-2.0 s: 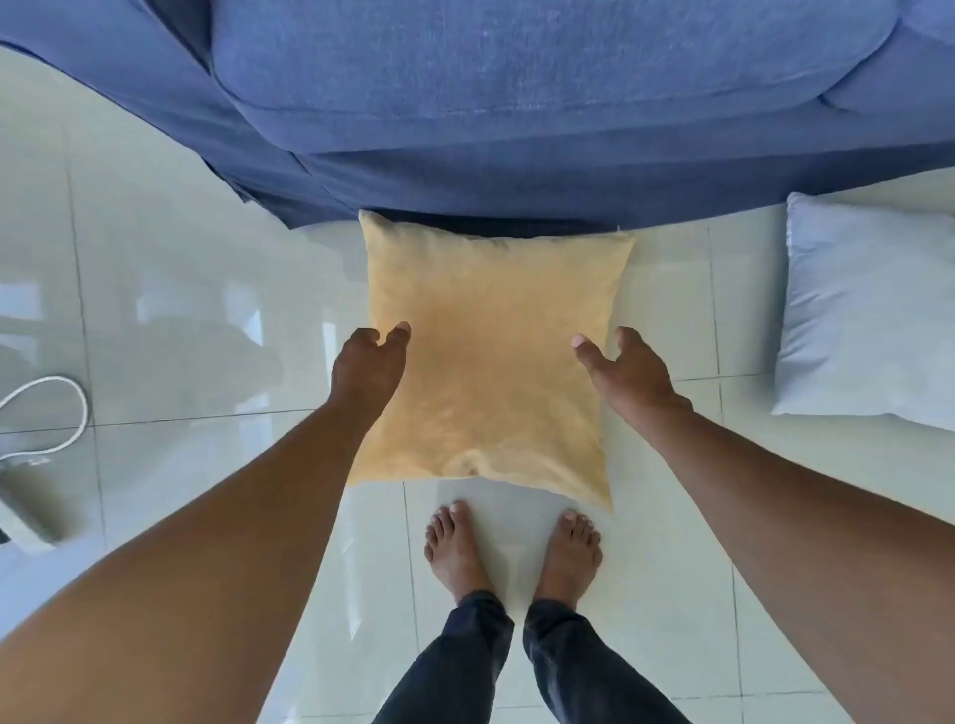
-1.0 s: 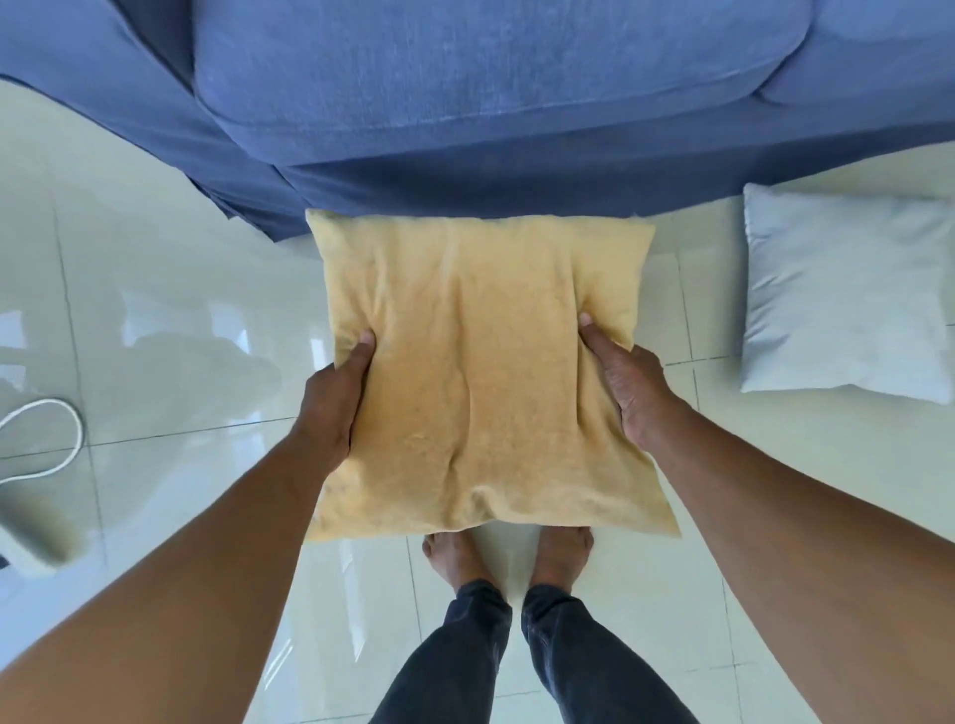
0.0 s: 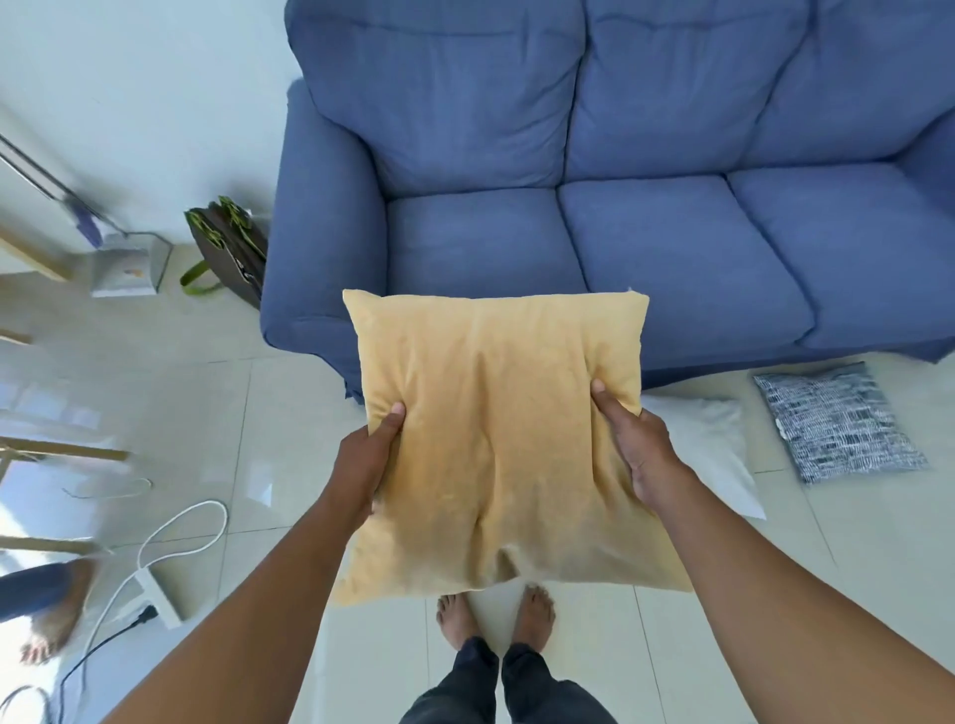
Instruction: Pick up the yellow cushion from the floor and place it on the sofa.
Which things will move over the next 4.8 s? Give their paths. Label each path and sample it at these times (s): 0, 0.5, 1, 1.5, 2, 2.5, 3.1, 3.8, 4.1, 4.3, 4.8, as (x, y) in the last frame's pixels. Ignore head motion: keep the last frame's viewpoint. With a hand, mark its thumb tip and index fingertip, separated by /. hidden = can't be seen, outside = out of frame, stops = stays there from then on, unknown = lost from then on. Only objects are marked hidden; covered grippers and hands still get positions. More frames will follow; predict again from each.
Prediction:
yellow cushion: (501, 440) (506, 402) (518, 335) (515, 267) (499, 239) (496, 216) (480, 191) (479, 189) (478, 194) (479, 188) (474, 180)
left hand: (401, 398)/(400, 428) (398, 367)/(398, 388) (413, 298)/(418, 329) (417, 204)/(423, 230) (413, 162)/(418, 184) (427, 150)/(435, 152) (426, 161)/(429, 149) (394, 73)/(399, 76) (394, 51)/(394, 61) (388, 40)/(384, 61) (388, 26)/(385, 43)
right hand: (592, 377)/(593, 404) (616, 340)/(608, 361) (651, 260)/(641, 284) (610, 172)/(606, 194) (570, 140)/(576, 156) (559, 132)/(562, 131) (526, 148)/(532, 139) (554, 45)/(554, 57) (553, 51)/(554, 62) (566, 42)/(565, 48) (563, 31)/(561, 35)

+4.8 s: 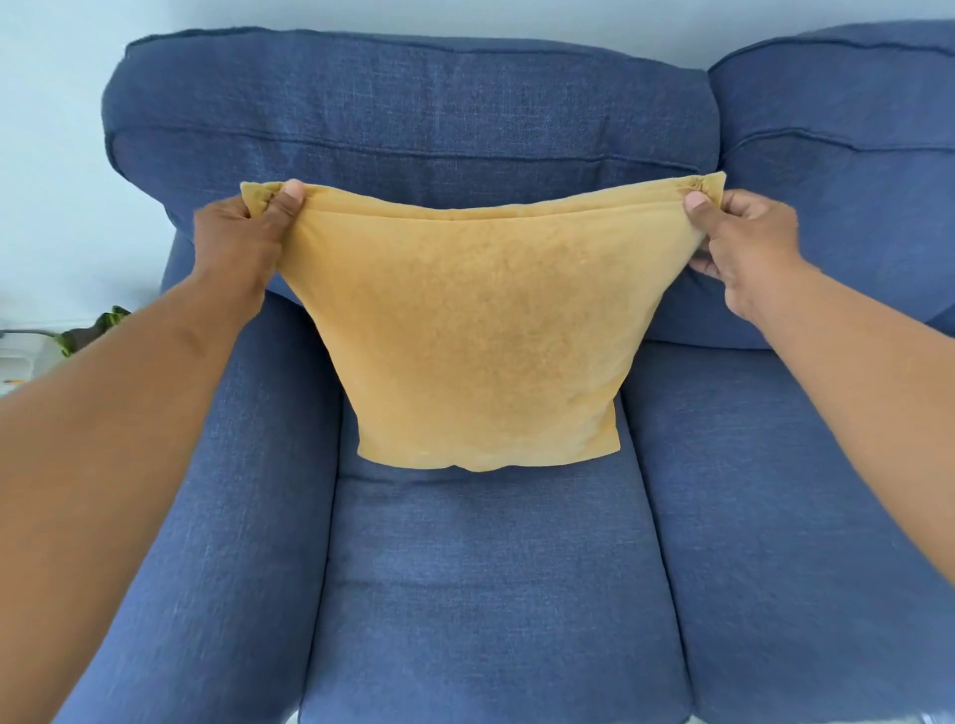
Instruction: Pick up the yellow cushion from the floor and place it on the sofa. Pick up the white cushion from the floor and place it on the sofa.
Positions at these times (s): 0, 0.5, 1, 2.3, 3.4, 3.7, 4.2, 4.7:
yellow cushion: (485, 331) (483, 338) (451, 348) stops
left hand: (301, 180)/(297, 211) (285, 195)/(288, 245) (460, 372)/(454, 367) outside outside/(780, 680) outside outside outside
right hand: (690, 194)/(686, 204) (690, 202)/(691, 217) (757, 374)/(764, 358) outside outside outside outside outside

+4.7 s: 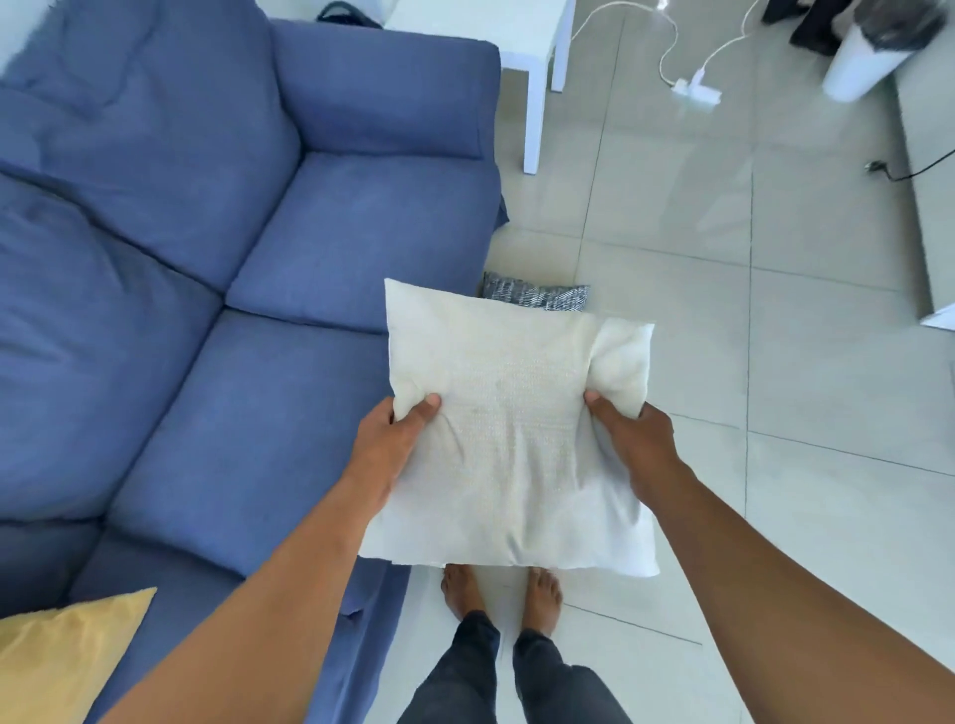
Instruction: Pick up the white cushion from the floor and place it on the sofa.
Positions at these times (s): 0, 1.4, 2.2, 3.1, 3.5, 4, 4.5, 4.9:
white cushion: (513, 430) (246, 389) (163, 377) (167, 392) (157, 386) (159, 387) (152, 406) (152, 406)
left hand: (432, 393)/(429, 396) (68, 429)/(71, 432) (58, 408)/(34, 422) (54, 429)/(43, 446) outside outside (14, 423)/(26, 424) (148, 346)/(134, 366)
right hand: (584, 388)/(596, 401) (180, 299)/(195, 292) (124, 305)/(121, 289) (87, 286)/(91, 277) (53, 243)/(49, 245) (54, 240)/(50, 243) (97, 254)/(115, 261) (216, 264)/(233, 247)

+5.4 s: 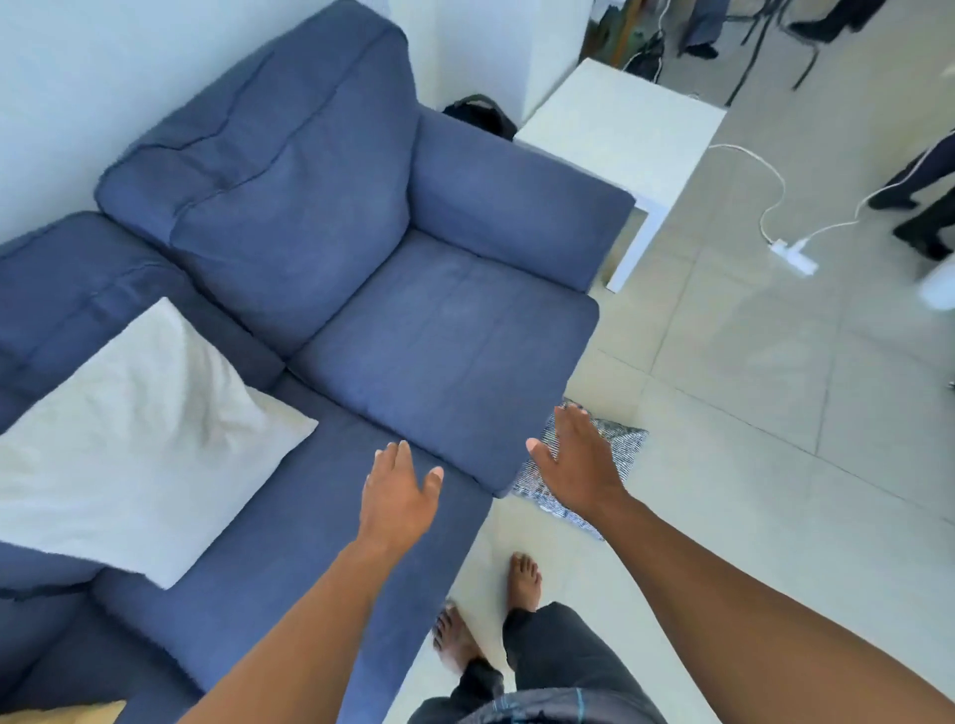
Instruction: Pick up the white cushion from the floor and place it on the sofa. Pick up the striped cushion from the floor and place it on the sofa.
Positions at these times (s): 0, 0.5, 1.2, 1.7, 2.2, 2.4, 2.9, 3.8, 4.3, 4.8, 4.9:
black-and-white striped cushion: (579, 466) (579, 466) (579, 466) (578, 456) (603, 458) (634, 449) (711, 372) (542, 213) (418, 200) (379, 220) (374, 228)
left hand: (437, 466)/(401, 441) (586, 445)/(557, 412) (599, 421)/(577, 411) (539, 421)/(526, 425) (574, 438)/(568, 453) (600, 415)/(599, 429) (655, 335)/(646, 347) (479, 241)/(472, 222) (371, 248)/(357, 234) (342, 265)/(331, 255) (338, 270)/(327, 262)
right hand: (541, 438)/(566, 409) (694, 474)/(723, 461) (655, 444)/(673, 442) (614, 452)/(621, 464) (642, 442)/(642, 459) (680, 428)/(677, 443) (786, 349)/(775, 363) (590, 194)/(595, 177) (471, 172)/(467, 155) (420, 192)/(414, 180) (413, 200)/(408, 188)

